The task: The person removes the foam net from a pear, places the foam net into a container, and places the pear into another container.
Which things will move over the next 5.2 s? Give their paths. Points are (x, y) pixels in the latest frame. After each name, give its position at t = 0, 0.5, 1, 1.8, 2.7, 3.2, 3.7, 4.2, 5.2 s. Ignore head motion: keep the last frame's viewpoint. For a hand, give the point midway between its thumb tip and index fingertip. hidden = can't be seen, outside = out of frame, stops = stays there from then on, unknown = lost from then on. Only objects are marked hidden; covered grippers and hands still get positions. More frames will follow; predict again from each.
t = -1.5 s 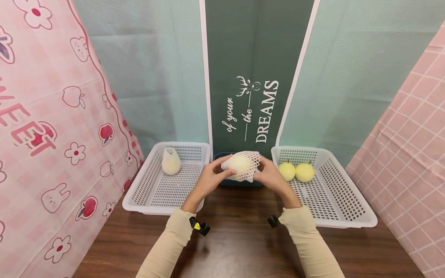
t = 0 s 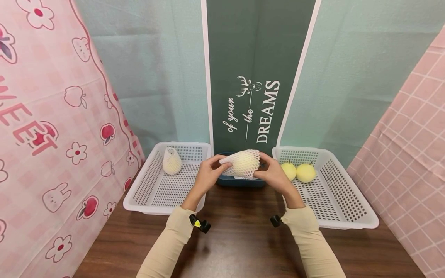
yellow pear: (245, 162) (248, 162) (250, 162) (254, 161) (260, 160) (264, 160) (268, 161) (272, 161) (282, 164)
right hand: (256, 165) (258, 164) (259, 162) (262, 161) (263, 159) (267, 159) (273, 159) (278, 159) (287, 162)

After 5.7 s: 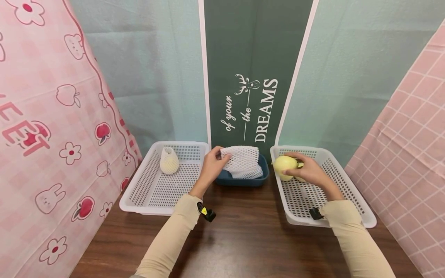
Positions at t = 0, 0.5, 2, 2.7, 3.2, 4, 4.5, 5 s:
yellow pear: (285, 165) (289, 168) (293, 179) (293, 181) (291, 183) stops
white foam net: (240, 158) (241, 157) (245, 158) (245, 159) (246, 162) (245, 166) stops
left hand: (233, 155) (235, 153) (239, 153) (240, 156) (239, 160) (238, 166) (237, 169) (237, 166)
right hand: (290, 164) (294, 168) (297, 178) (296, 182) (295, 184) stops

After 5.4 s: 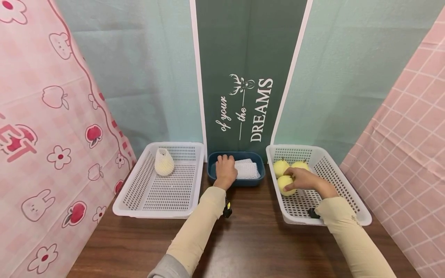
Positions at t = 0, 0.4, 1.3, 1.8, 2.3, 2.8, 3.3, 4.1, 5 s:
left hand: (237, 165) (243, 168) (250, 176) (249, 172) (248, 169) (247, 166) (245, 164) (238, 161) (225, 157)
right hand: (290, 185) (291, 182) (289, 176) (285, 175) (283, 175) (276, 174) (268, 173) (250, 178) (226, 185)

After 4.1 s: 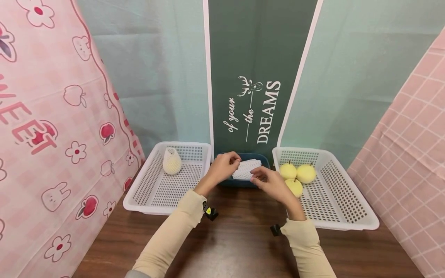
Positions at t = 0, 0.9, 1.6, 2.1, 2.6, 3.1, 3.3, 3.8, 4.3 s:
left hand: (245, 161) (232, 157) (214, 152) (203, 150) (192, 149) (185, 146) (182, 146) (178, 147) (172, 153)
right hand: (257, 178) (232, 184) (217, 181) (212, 178) stops

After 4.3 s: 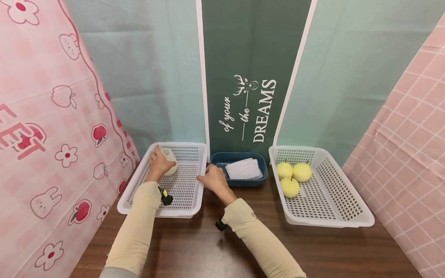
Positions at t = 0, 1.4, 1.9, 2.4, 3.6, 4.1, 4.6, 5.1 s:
pear wrapped in foam net: (169, 162) (174, 161) (174, 161) (174, 159) (177, 156) (181, 154) (186, 153) (196, 151)
left hand: (167, 154) (172, 164) (172, 164) (173, 164) (175, 157) (179, 156) (184, 155) (193, 154)
right hand: (205, 177) (205, 177) (205, 177) (205, 177) (205, 177) (205, 177) (208, 174) (213, 170)

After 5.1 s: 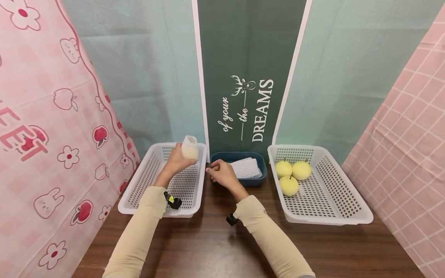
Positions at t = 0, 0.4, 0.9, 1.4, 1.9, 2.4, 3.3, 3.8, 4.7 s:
pear wrapped in foam net: (190, 148) (196, 147) (204, 149) (212, 152) (221, 154) (227, 154) (234, 156) stops
left hand: (192, 154) (199, 153) (208, 154) (217, 156) (225, 158) (232, 158) (234, 160) (236, 159) (238, 157)
right hand: (212, 169) (214, 166) (221, 166) (229, 166) (237, 162) (241, 164) (246, 165) (245, 165) (255, 159)

